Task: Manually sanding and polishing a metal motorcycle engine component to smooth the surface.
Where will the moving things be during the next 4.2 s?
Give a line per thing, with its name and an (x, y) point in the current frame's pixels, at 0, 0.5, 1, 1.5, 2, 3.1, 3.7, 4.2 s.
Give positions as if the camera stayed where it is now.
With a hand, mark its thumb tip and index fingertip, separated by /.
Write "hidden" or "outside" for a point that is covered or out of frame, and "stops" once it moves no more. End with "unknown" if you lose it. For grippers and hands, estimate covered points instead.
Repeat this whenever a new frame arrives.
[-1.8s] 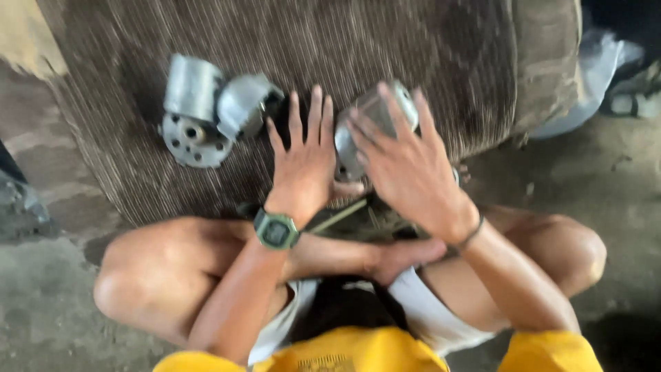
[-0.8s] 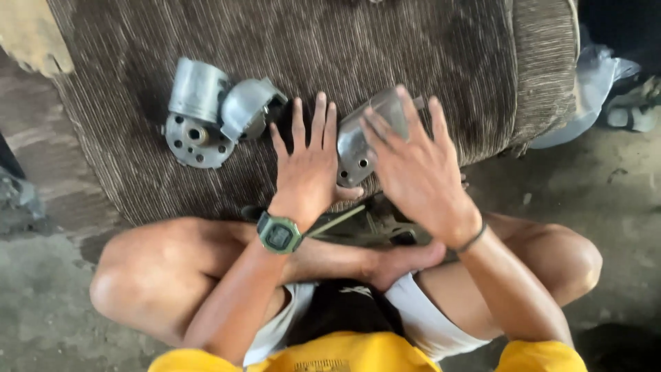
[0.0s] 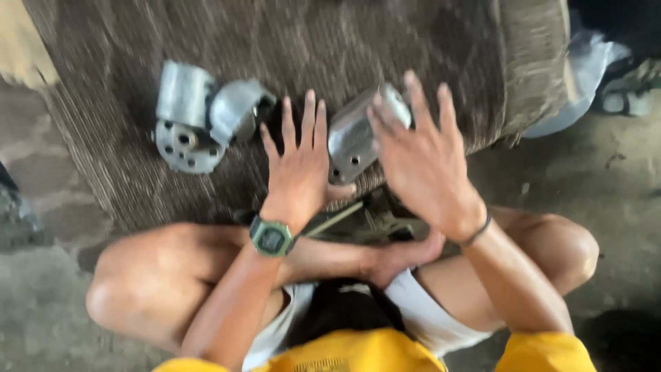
rounded silver metal engine cover: (366, 132) (368, 130) (368, 131) (369, 135) (379, 130) (372, 126) stops
small gray sandpaper piece: hidden hidden hidden (395, 101) (408, 105) (388, 107) (384, 109) (397, 102)
left hand: (349, 193)/(317, 105) (347, 192)/(319, 101) (347, 193)/(319, 103) (366, 193)/(330, 126) (389, 174)/(348, 125) (376, 168)/(362, 147) (375, 166)/(357, 148) (382, 177)/(373, 150)
right hand: (381, 141)/(377, 107) (363, 159)/(357, 121) (356, 176)/(346, 137) (392, 122)/(387, 106) (411, 105)/(419, 104) (388, 107)/(403, 115) (383, 113)/(400, 115) (395, 118)/(394, 106)

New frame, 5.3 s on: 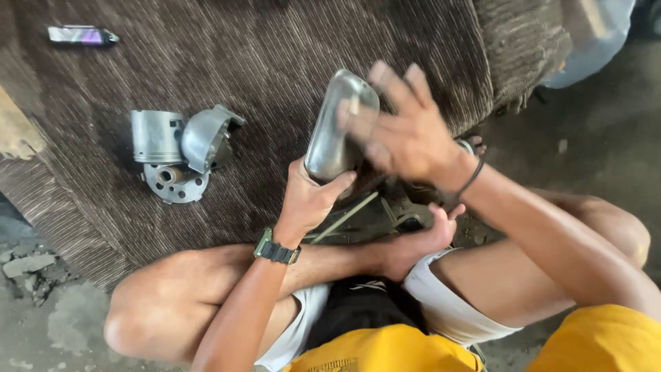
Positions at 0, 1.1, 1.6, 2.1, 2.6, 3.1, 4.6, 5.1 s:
rounded silver metal engine cover: (340, 126) (336, 124) (334, 120) (331, 120) (337, 121) (337, 125) (325, 124) (327, 128)
left hand: (349, 177)/(343, 173) (346, 175)/(339, 173) (336, 173)/(337, 162) (335, 175)/(333, 164) (342, 178)/(338, 177) (348, 175)/(344, 175) (335, 186)/(290, 113) (339, 187)/(287, 120)
right hand: (364, 135)/(342, 111) (359, 148)/(333, 125) (356, 171)/(328, 148) (355, 177)/(325, 156) (357, 149)/(333, 121) (366, 127)/(341, 99) (347, 174)/(322, 141) (353, 167)/(334, 131)

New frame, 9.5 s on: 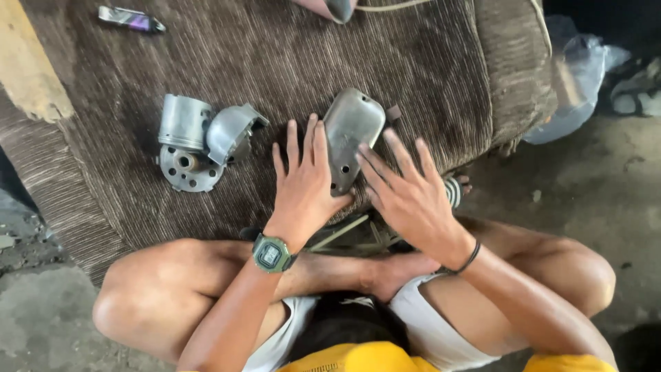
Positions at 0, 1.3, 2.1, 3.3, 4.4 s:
right hand: (371, 188)/(361, 152) (373, 161)/(367, 125) (360, 171)/(359, 133) (360, 157)/(362, 124) (355, 171)/(357, 138)

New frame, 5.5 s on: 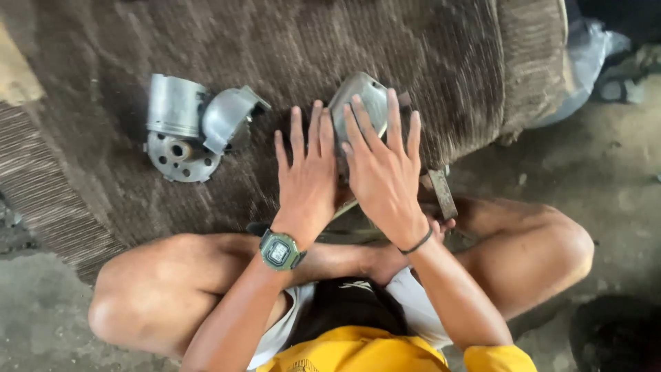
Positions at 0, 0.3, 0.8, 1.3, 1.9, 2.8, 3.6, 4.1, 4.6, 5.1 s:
left hand: (324, 185)/(322, 113) (323, 186)/(322, 112) (330, 178)/(324, 110) (353, 187)/(322, 113) (352, 189)/(321, 111) (338, 191)/(326, 107) (322, 184)/(321, 107) (329, 187)/(322, 108) (314, 186)/(327, 109) (330, 195)/(325, 107)
right hand: (347, 142)/(346, 105) (351, 163)/(352, 124) (355, 135)/(358, 98) (359, 170)/(363, 133) (366, 127)/(370, 86) (347, 186)/(348, 147) (344, 185)/(346, 146) (342, 162)/(343, 124) (337, 193)/(337, 155) (338, 189)/(339, 151)

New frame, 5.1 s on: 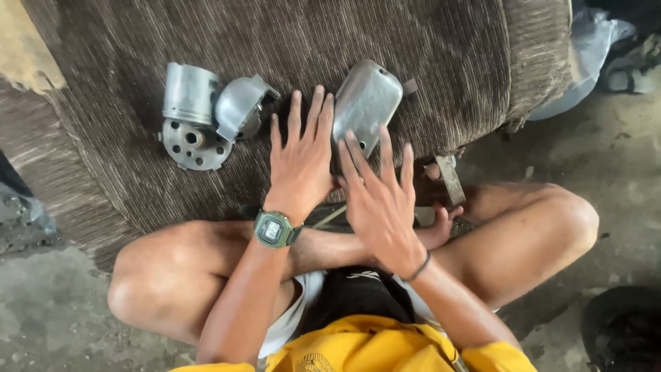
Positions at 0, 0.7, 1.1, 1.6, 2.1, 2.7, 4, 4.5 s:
small gray sandpaper piece: hidden (366, 146) (363, 153) (359, 166) (355, 167) (350, 168) (360, 169) hidden
left hand: (333, 187)/(328, 100) (351, 185)/(326, 101) (349, 186)/(327, 104) unknown
right hand: (341, 176)/(341, 139) (358, 189)/(363, 149) (357, 195)/(360, 157) (358, 187)/(361, 148) (348, 205)/(351, 167) (351, 213)/(349, 173) (351, 216)/(357, 172) (347, 195)/(365, 146)

